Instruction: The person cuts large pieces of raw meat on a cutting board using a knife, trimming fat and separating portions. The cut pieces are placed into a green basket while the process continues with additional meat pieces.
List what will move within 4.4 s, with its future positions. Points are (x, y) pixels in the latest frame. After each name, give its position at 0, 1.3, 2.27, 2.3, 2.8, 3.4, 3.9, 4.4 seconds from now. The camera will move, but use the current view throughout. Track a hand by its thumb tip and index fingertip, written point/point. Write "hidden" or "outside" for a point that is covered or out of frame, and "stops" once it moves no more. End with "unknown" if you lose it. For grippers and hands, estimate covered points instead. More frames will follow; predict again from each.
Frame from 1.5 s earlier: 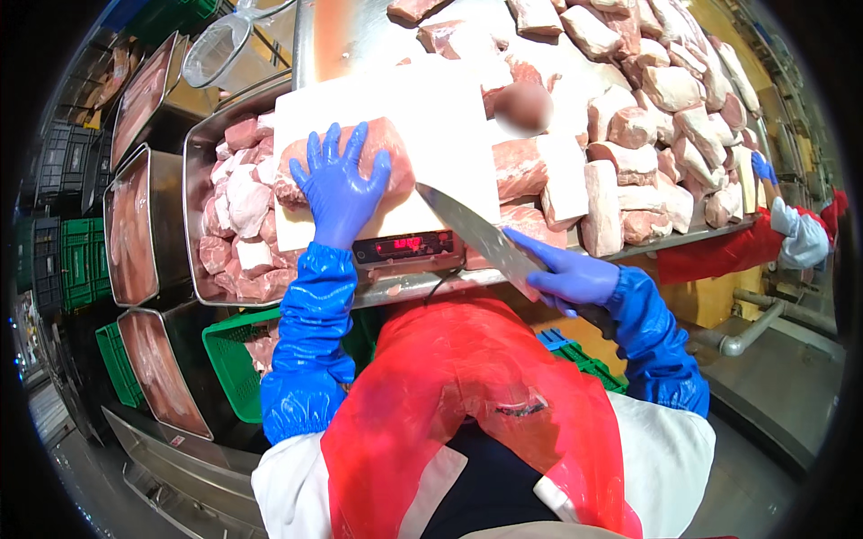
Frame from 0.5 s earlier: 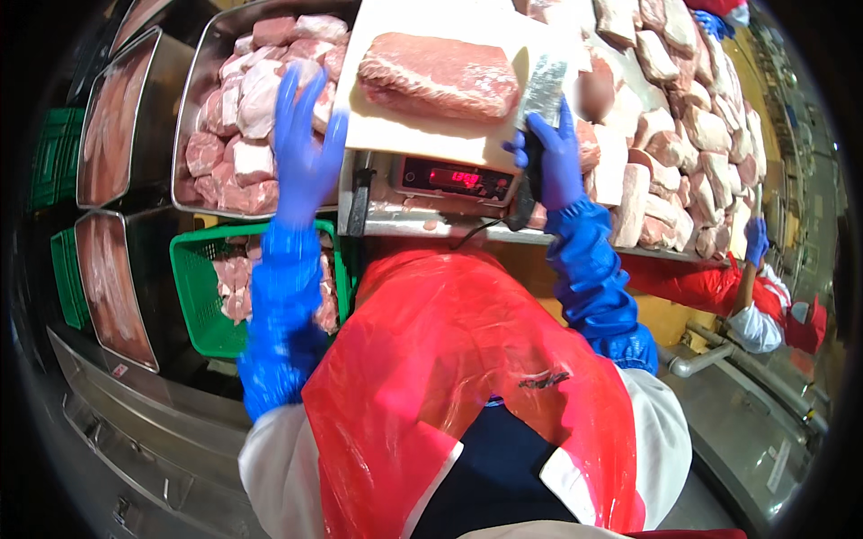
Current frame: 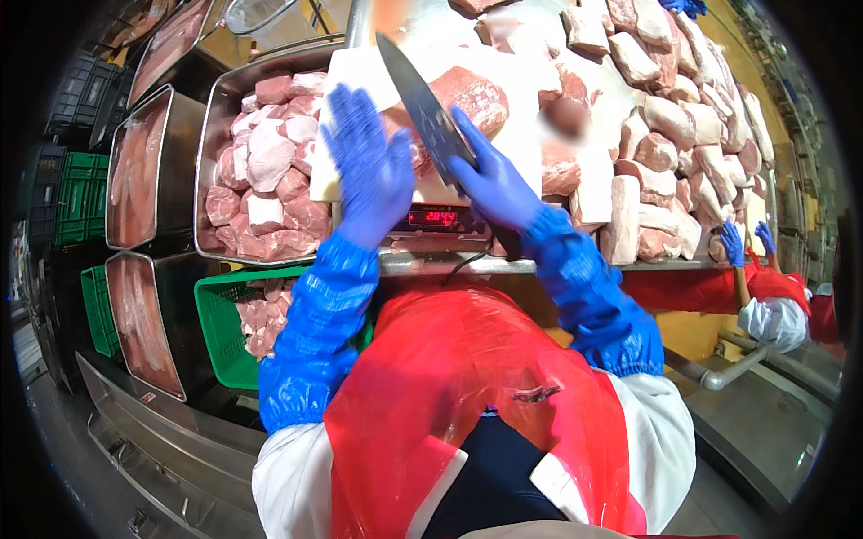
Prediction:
large kitchen knife: (442, 137) (468, 198) (456, 201) (463, 199) (475, 59) (426, 119) (526, 170) (474, 201)
large pork end cut: hidden (403, 124) (324, 241) (297, 255) hidden hidden hidden hidden
left hand: (407, 136)/(368, 94) (383, 95)/(372, 83) (283, 250)/(277, 237) (264, 259)/(258, 247) (361, 157)/(347, 134) (412, 158)/(410, 152) (420, 171)/(416, 165) (391, 164)/(386, 162)
right hand: (456, 164)/(460, 115) (521, 278)/(485, 215) (503, 238)/(466, 194) (525, 245)/(488, 201) (465, 53)/(463, 38) (445, 171)/(443, 114) (557, 238)/(559, 182) (533, 252)/(502, 210)

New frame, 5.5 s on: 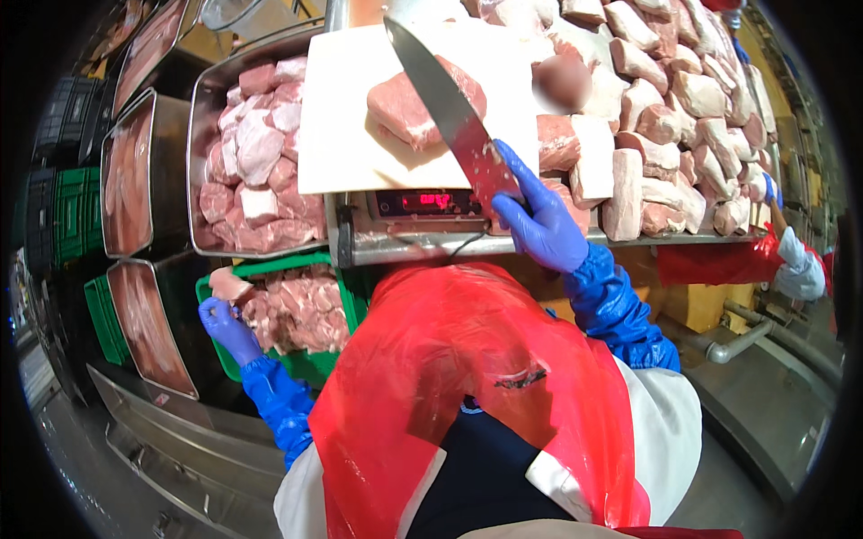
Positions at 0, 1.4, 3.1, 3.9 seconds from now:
large kitchen knife: (465, 132) (512, 129) (498, 174) (434, 135)
left hand: (227, 303)/(221, 300) (377, 118)/(374, 114) (286, 318)/(280, 314) (388, 153)/(384, 151)
right hand: (503, 206)/(500, 151) (531, 203)/(535, 141) (569, 210)/(527, 174) (513, 187)/(462, 150)

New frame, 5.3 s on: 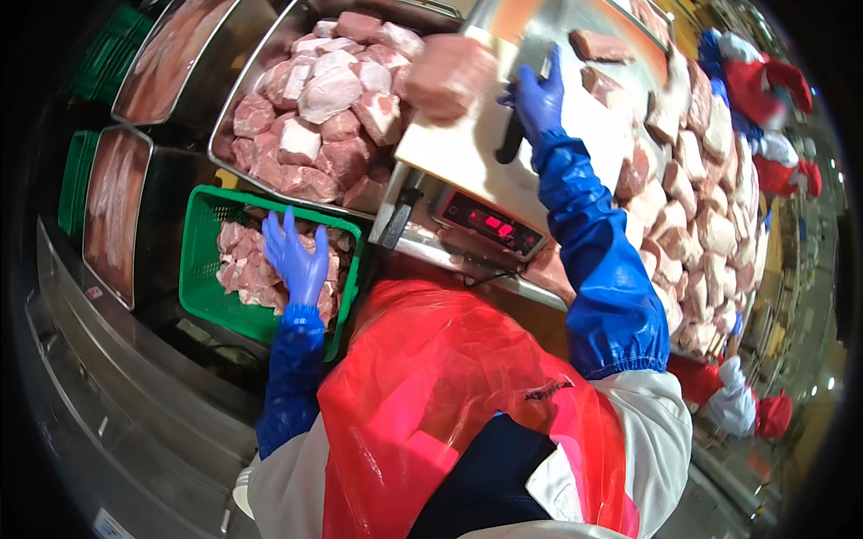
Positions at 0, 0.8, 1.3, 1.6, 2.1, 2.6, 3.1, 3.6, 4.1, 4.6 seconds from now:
large kitchen knife: (531, 74) (609, 270) (595, 256) (633, 290) (714, 281) (627, 193) (596, 155) (574, 148) (551, 172) (600, 219)
thick pork loin block: (449, 77) (307, 159) stops
long pork loin: (549, 272) (568, 271) (551, 261) (578, 286) (661, 216) (539, 136) (539, 136) (548, 132) (593, 150) (593, 150)
left hand: (321, 229)/(289, 207) (551, 284)/(542, 241) (537, 262)/(517, 230) (573, 262)/(564, 270) (637, 193)/(633, 151) (447, 220)/(419, 178) (469, 215)/(444, 175) (549, 98)/(527, 65) (437, 175)/(437, 151) (510, 162)/(510, 147)
right hand: (518, 67)/(549, 50) (599, 284)/(592, 276) (587, 277)/(578, 271) (613, 313)/(605, 306) (708, 275)/(694, 272) (633, 186)/(619, 181) (596, 154)/(584, 148) (573, 145)/(561, 145) (551, 219)/(566, 187) (602, 282)/(618, 234)

